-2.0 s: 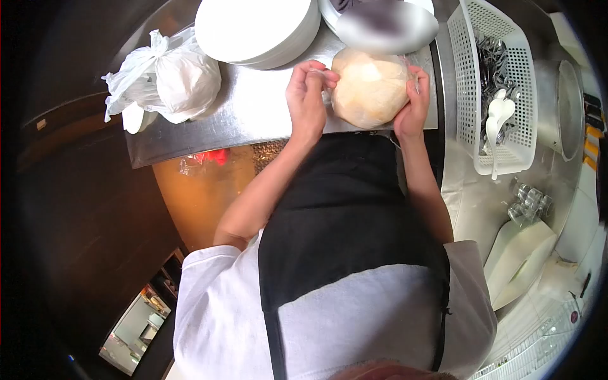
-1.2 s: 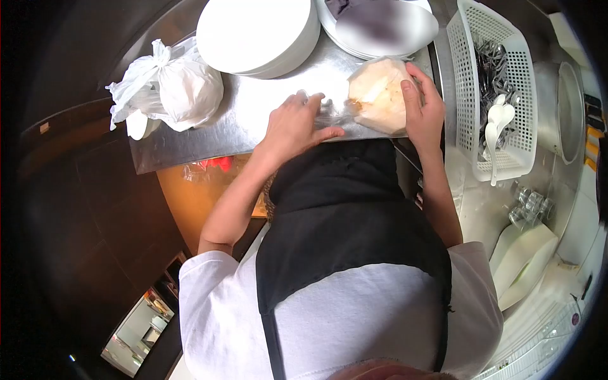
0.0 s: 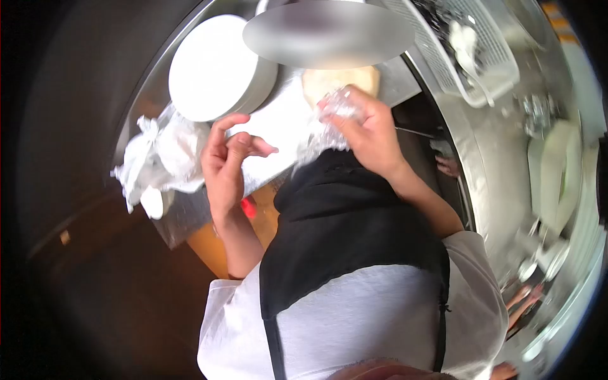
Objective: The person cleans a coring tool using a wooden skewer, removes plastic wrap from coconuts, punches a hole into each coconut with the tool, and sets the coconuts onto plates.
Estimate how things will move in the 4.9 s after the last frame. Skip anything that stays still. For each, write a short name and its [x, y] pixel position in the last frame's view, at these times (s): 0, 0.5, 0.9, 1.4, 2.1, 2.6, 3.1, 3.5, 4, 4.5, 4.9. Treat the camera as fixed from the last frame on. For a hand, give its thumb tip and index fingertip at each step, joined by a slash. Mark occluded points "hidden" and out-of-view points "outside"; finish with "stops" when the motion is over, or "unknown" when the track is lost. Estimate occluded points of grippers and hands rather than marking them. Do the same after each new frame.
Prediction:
clear plastic wrap: [326, 123] [343, 195] [394, 235] [393, 289] hidden hidden hidden hidden hidden hidden hidden
black-handled metal coring tool: hidden hidden hidden hidden hidden hidden hidden hidden hidden [581, 86] [575, 106]
left hand: [242, 137]/[244, 118] [345, 186]/[355, 178] [387, 243]/[395, 229] [413, 199]/[416, 189] [425, 152]/[421, 142] [428, 112]/[434, 110] [586, 127]/[587, 102] [562, 75]/[552, 49] [562, 61]/[554, 54] [546, 43]/[551, 44] [538, 54]/[545, 55]
right hand: [326, 118]/[321, 107] [342, 213]/[360, 195] [388, 242]/[397, 236] [397, 292]/[394, 291] unknown

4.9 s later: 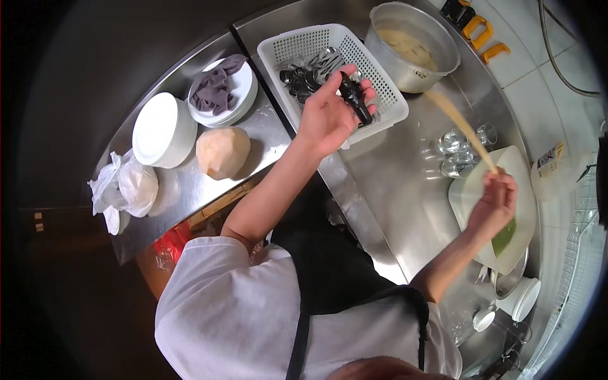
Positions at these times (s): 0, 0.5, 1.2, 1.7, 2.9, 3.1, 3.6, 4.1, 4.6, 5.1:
black-handled metal coring tool: [352, 96] [364, 164] [373, 194] [398, 214] [452, 222] [450, 211] [422, 211] [420, 216] [408, 185] [449, 196]
wooden skewer: [462, 127] [407, 176] [399, 218] [388, 227] [417, 229] [420, 243] [431, 238] hidden hidden hidden
left hand: [331, 74]/[352, 70] [343, 126]/[355, 115] [383, 174]/[382, 159] [402, 197]/[396, 180] [438, 214]/[438, 197] [435, 195]/[437, 180] [410, 192]/[412, 185] [402, 229]/[406, 220] [400, 202]/[402, 192] [425, 176]/[442, 188]
right hand: [499, 179]/[501, 176] [450, 221]/[449, 219] [427, 258]/[427, 251] [399, 263]/[393, 258] [417, 262]/[416, 256] [417, 270]/[426, 260] [446, 266]/[444, 264] unknown

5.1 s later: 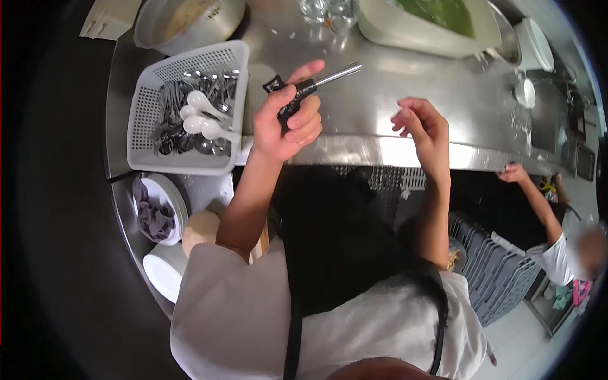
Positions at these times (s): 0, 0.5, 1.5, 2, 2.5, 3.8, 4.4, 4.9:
black-handled metal coring tool: [302, 90] [426, 226] [451, 281] [461, 279] [470, 275] [492, 256] [510, 211] [544, 146]
left hand: [289, 86]/[323, 65] [419, 217]/[422, 207] [455, 259]/[456, 259] [465, 257]/[465, 257] [472, 252]/[472, 249] [478, 259]/[488, 241] [496, 224]/[501, 209] [481, 156]/[483, 138]
right hand: [404, 111]/[400, 103] [453, 233]/[454, 224] [446, 300]/[458, 299] [454, 300]/[467, 298] [465, 298]/[476, 297] [513, 256]/[516, 247] [519, 212]/[512, 205] [549, 139]/[543, 137]

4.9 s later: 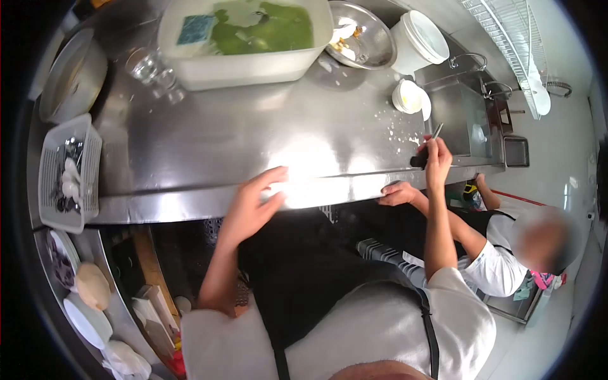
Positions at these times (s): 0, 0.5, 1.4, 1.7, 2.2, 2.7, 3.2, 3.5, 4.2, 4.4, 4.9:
black-handled metal coring tool: [426, 151] [452, 86] [447, 75] [445, 72] [451, 60] [451, 70] [471, 74] [470, 75] [452, 68] [452, 66] [455, 75]
left hand: [284, 192]/[286, 169] [274, 260]/[271, 255] [332, 269]/[331, 268] [337, 273]/[334, 272] [318, 266]/[317, 262] [320, 282]/[322, 278] [320, 265]/[319, 263] [323, 268]/[322, 265] [321, 270]/[323, 269] [320, 270]/[322, 270] [325, 277]/[325, 274]
right hand: [432, 139]/[424, 140] [450, 76]/[453, 79] [444, 59]/[449, 55] [445, 67]/[449, 71] [453, 57]/[455, 58] [451, 65]/[452, 65] [468, 69]/[466, 71] [467, 69]/[464, 71] [456, 67]/[456, 71] stops

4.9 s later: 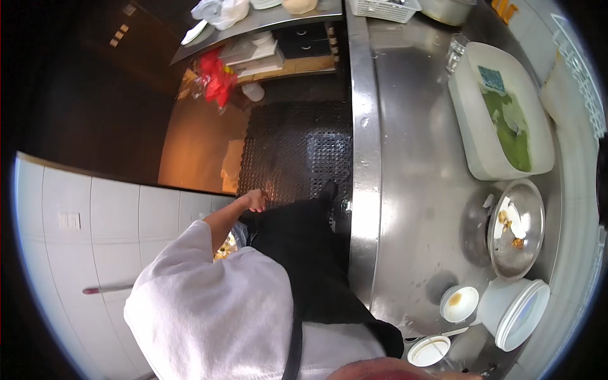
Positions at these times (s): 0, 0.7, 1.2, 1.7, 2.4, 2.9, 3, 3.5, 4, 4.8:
black-handled metal coring tool: [480, 366] [480, 342] [344, 92] [358, 52] [443, 10] outside outside outside stops
left hand: [265, 202]/[268, 204] [316, 158]/[321, 159] [328, 90]/[341, 91] [348, 56]/[356, 48] [280, 21]/[284, 21] outside stops
right hand: [485, 371]/[480, 374] [502, 347]/[505, 334] [387, 78]/[376, 78] [362, 50]/[371, 33] [426, 17]/[428, 26] outside outside outside stops

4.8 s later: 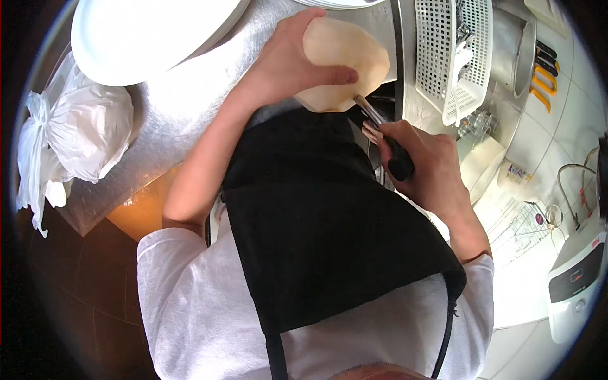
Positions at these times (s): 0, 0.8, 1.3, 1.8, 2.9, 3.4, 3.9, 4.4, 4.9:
black-handled metal coring tool: [389, 141] [385, 137] [390, 135] [389, 130] [392, 129] [387, 137] [381, 139] [385, 137] [389, 133]
right hand: [389, 153]/[387, 136] [376, 142]/[381, 127] [376, 138]/[383, 125] [376, 134]/[382, 121] [376, 133]/[381, 128] [364, 136]/[373, 138] [362, 143]/[370, 139] [364, 138]/[367, 136] [371, 133]/[371, 138]

